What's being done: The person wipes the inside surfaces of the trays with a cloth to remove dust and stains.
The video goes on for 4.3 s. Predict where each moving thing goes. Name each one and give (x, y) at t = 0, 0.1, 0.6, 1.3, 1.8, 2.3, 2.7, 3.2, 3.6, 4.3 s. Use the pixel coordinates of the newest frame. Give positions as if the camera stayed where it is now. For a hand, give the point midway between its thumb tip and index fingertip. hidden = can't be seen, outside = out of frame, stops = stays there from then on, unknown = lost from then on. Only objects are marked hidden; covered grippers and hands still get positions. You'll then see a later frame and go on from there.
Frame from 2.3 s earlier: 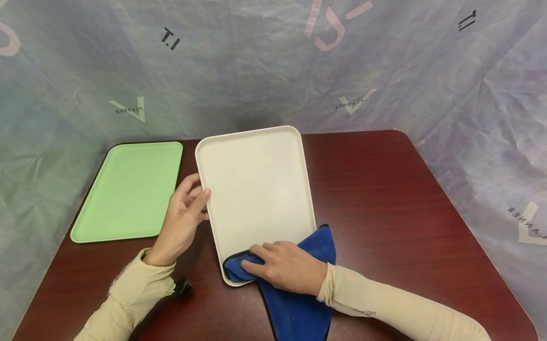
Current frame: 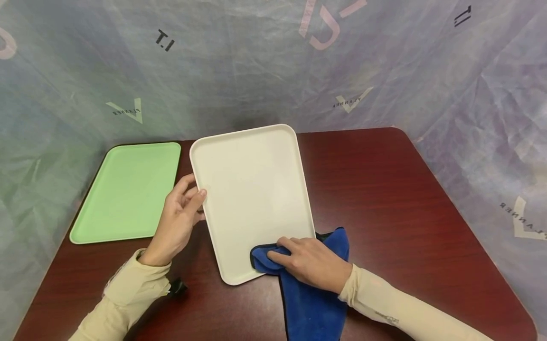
white plastic tray: (254, 200) (254, 200) (254, 200) (251, 199) (253, 199) (254, 196) (245, 196) (236, 193) (231, 192) (229, 194)
blue cloth with black trim: (309, 291) (310, 290) (320, 286) (327, 281) (328, 281) (330, 282) (329, 285) stops
left hand: (206, 183) (207, 182) (207, 182) (204, 182) (207, 178) (211, 170) (205, 162) (199, 160) (196, 161) (189, 173)
right hand: (276, 259) (278, 259) (287, 254) (300, 245) (301, 243) (301, 246) (299, 252) (300, 256) stops

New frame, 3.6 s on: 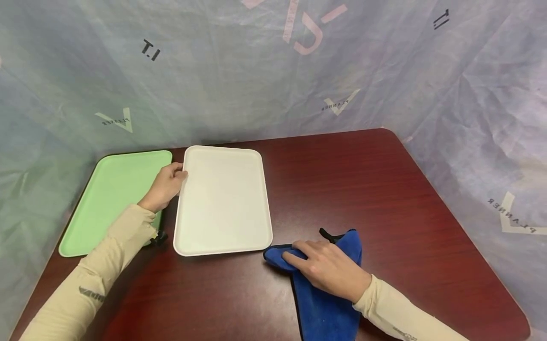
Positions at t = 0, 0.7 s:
left hand: (187, 168) (179, 180)

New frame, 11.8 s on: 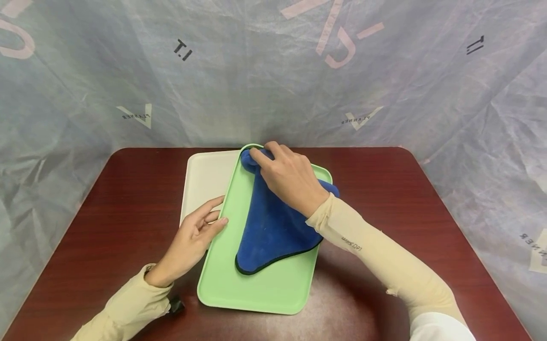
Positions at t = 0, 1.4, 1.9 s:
blue cloth with black trim: (275, 217) (285, 223) (287, 224)
right hand: (258, 156) (276, 162) (281, 164)

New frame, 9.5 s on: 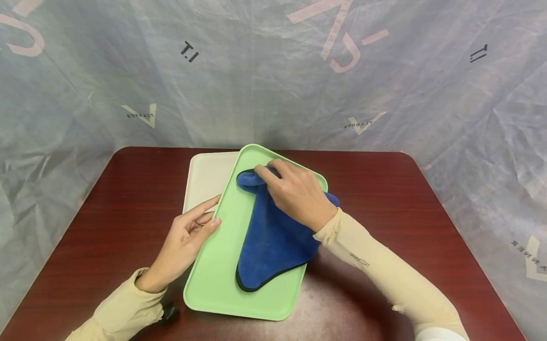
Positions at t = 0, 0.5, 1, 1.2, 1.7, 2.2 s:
right hand: (264, 173) (256, 167) (256, 168) (258, 170) (258, 170) (248, 182)

